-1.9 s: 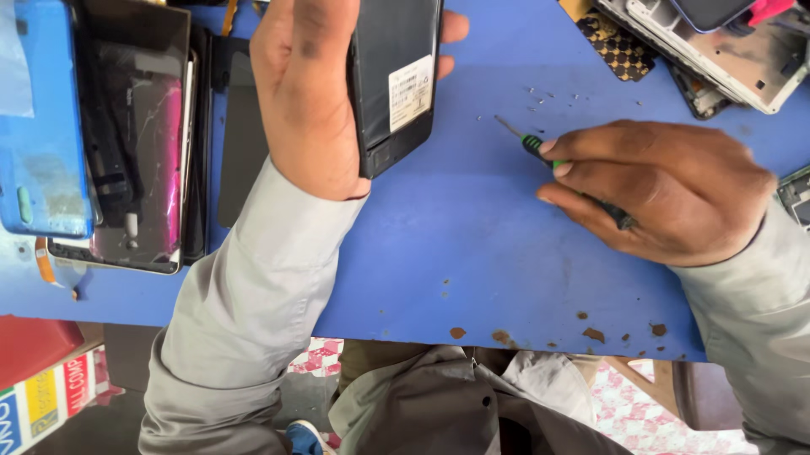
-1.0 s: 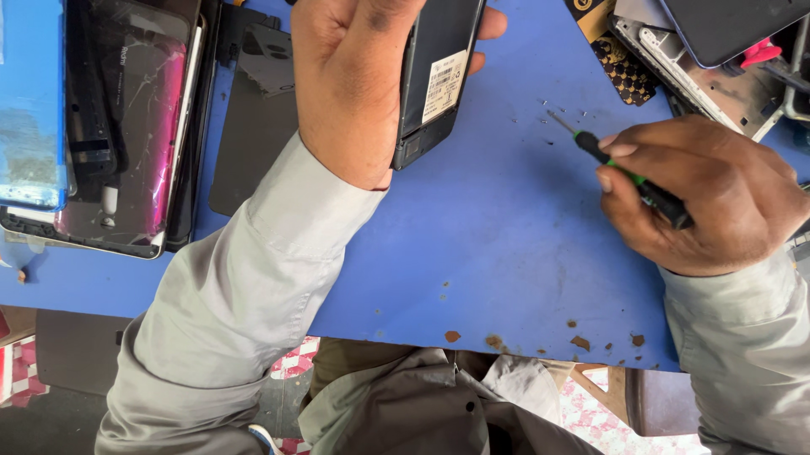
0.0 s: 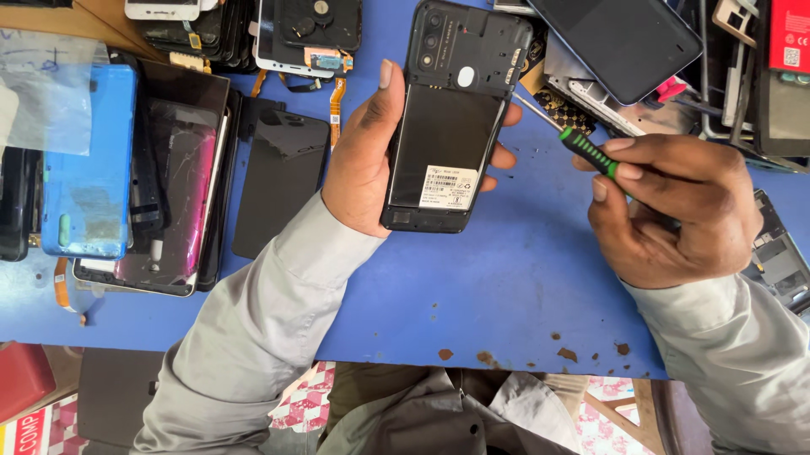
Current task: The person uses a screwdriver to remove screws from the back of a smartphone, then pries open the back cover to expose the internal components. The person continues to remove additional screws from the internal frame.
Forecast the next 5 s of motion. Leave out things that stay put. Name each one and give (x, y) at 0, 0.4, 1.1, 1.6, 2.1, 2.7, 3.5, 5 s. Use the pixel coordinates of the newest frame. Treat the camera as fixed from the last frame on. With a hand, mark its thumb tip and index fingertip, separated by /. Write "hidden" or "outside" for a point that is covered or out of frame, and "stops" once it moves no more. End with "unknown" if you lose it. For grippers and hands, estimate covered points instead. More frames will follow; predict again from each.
black smartphone with exposed battery: (453, 118) (446, 119) (436, 118) (429, 116) (424, 133) (418, 152) (438, 153) (452, 147)
green and black screwdriver: (597, 158) (582, 158) (585, 149) (578, 146) (558, 150) (581, 151) (591, 139) (525, 217)
left hand: (376, 69)/(484, 85) (365, 71)/(476, 83) (369, 78)/(455, 65) (355, 72)/(459, 77) (354, 86)/(462, 99) (337, 119)/(450, 102) (387, 146)/(467, 123) (429, 221)/(455, 78)
right hand: (597, 173)/(639, 174) (592, 172)/(623, 174) (568, 147)/(593, 134) (550, 149)/(573, 123) (546, 147)/(550, 133) (578, 142)/(584, 126) (595, 143)/(609, 119) (528, 217)/(546, 203)

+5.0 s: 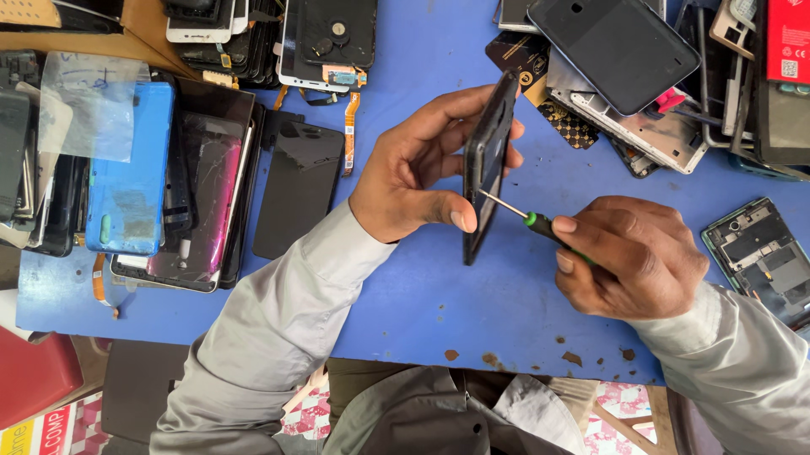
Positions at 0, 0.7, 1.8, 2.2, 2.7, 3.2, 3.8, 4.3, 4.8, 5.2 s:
black smartphone with exposed battery: (490, 164) (485, 168) (466, 135) (452, 137) (448, 146) (441, 128) (443, 135) (451, 141) (435, 136) (422, 135)
green and black screwdriver: (557, 233) (555, 237) (541, 228) (534, 223) (539, 219) (519, 217) (515, 220) (514, 226) (513, 222) (510, 219)
left hand: (467, 234)/(492, 101) (468, 235)/(496, 101) (483, 220)/(441, 87) (477, 216)/(434, 83) (470, 222)/(448, 95) (468, 209)/(428, 70) (457, 216)/(422, 75) (461, 224)/(432, 88) (464, 213)/(415, 82) (468, 202)/(402, 83)
right hand: (559, 233)/(579, 220) (560, 237)/(577, 223) (559, 228)/(550, 218) (557, 227)/(544, 210) (555, 217)/(539, 198) (533, 223)/(509, 187) (540, 220)/(507, 190) (544, 228)/(507, 201) (537, 223)/(503, 190) (547, 231)/(503, 192)

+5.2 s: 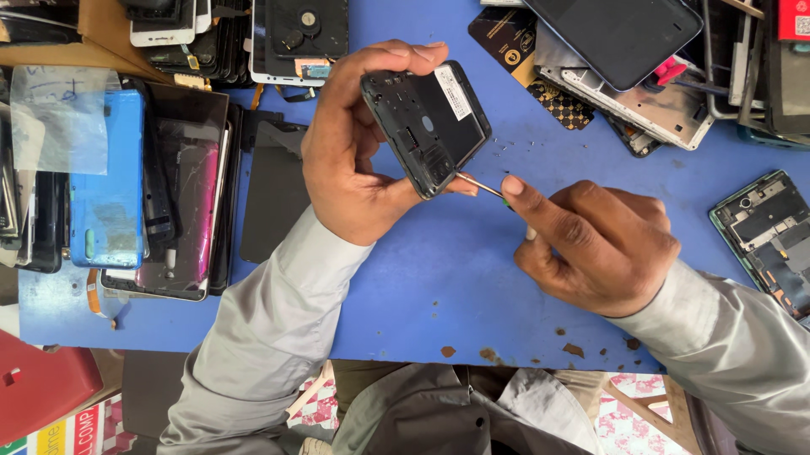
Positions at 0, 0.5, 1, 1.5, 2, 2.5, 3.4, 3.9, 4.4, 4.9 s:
black smartphone with exposed battery: (428, 124) (463, 135) (480, 162) (485, 187) (499, 196) (475, 163) (479, 171) (481, 173) stops
green and black screwdriver: (520, 207) (530, 199) (530, 224) (529, 211) (532, 205) (548, 182) (555, 178) (554, 180) (549, 184) (535, 187)
left hand: (477, 192)/(404, 70) (481, 217)/(434, 71) (463, 240)/(488, 70) (446, 221)/(503, 113) (446, 184)/(522, 128) (401, 137)/(488, 96) (421, 156)/(487, 103) (422, 164)/(490, 104) (444, 178)/(489, 106) (452, 188)/(494, 117)
right hand: (558, 219)/(514, 180) (558, 204)/(529, 182) (555, 227)/(522, 211) (557, 217)/(524, 201) (544, 200)/(524, 191) (576, 190)/(559, 155) (573, 186)/(561, 146) (576, 184)/(565, 153) (569, 189)/(558, 153) (537, 190)/(529, 144)

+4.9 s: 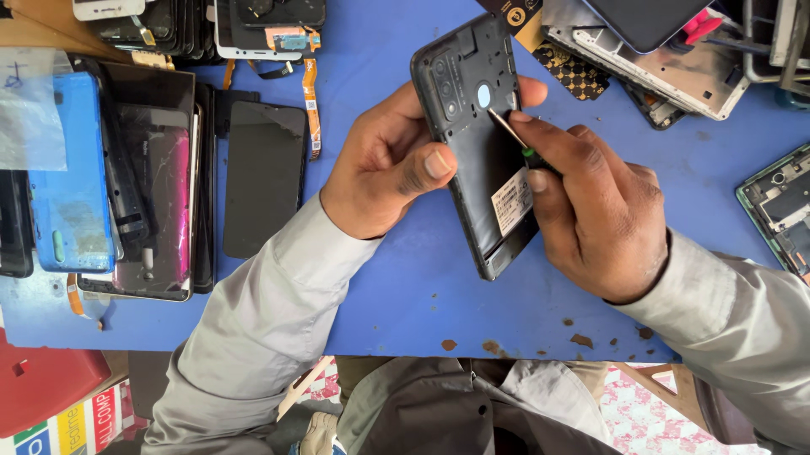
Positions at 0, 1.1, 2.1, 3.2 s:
black smartphone with exposed battery: (478, 145) (490, 162) (474, 165) (475, 156)
green and black screwdriver: (535, 161) (551, 156) (592, 137) (596, 126)
left hand: (439, 167)/(488, 83) (425, 166)/(505, 88) (449, 111)/(525, 142) (478, 155)/(521, 96)
right hand: (538, 163)/(528, 113) (561, 163)/(560, 125) (527, 161)/(574, 86) (554, 131)/(596, 64)

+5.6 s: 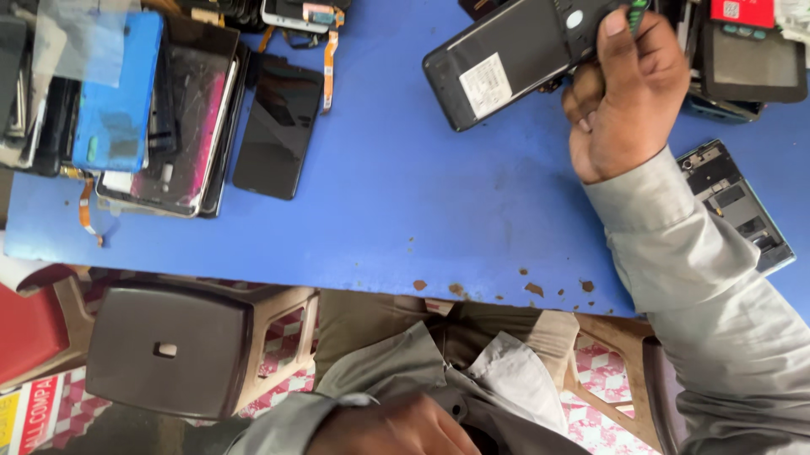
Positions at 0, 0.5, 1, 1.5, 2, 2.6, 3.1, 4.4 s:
black smartphone with exposed battery: (525, 51) (518, 29) (464, 83) (459, 75) (464, 75) (510, 117) (531, 125) (524, 122)
green and black screwdriver: (635, 15) (613, 72) (556, 147) (586, 142) (565, 183) (554, 215) (557, 231) (542, 231)
left hand: outside (513, 150)/(511, 83) (476, 101)/(482, 83) (476, 109)/(490, 84) (474, 107)/(494, 100) (507, 133)/(475, 72) (529, 146)/(499, 79) (530, 137)/(506, 68)
right hand: (622, 19)/(611, 48) (612, 48)/(597, 60) (535, 147)/(558, 129) (559, 129)/(581, 118) (505, 174)/(517, 130) (498, 227)/(516, 172) (503, 239)/(529, 184) (493, 232)/(522, 180)

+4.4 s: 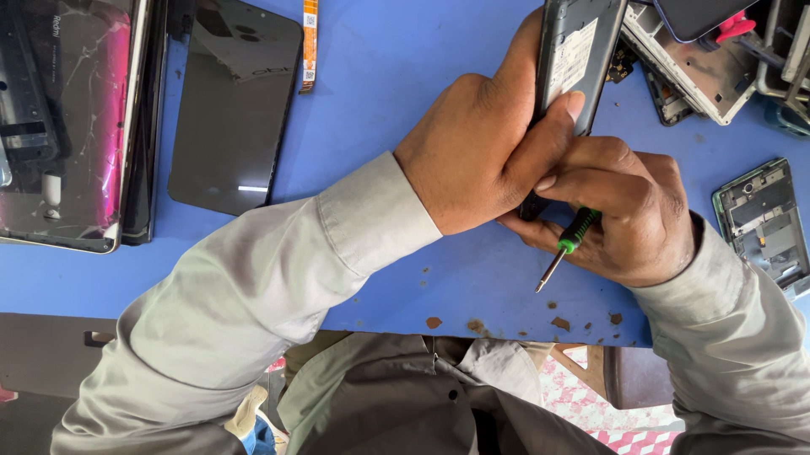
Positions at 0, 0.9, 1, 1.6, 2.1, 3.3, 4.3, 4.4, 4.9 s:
black smartphone with exposed battery: (570, 88) (560, 58) (560, 52) (560, 37) (550, 17) (524, 50) outside outside outside
green and black screwdriver: (573, 235) (575, 218) (580, 211) (600, 186) (648, 170) (615, 178) (627, 108) (611, 104) (597, 142)
left hand: (573, 110)/(554, 2) (557, 77)/outside (553, 74)/outside (555, 101)/(528, 86) (537, 98)/(539, 79) (549, 132)/(558, 94) (486, 6)/outside (470, 13)/outside (484, 20)/outside
right hand: (503, 221)/(564, 176) (499, 198)/(567, 155) (505, 191)/(572, 153) (558, 140)/(618, 109) (561, 138)/(735, 51) (563, 126)/(653, 62) (618, 113)/(667, 52) (603, 106)/(631, 58) (577, 128)/(589, 93)

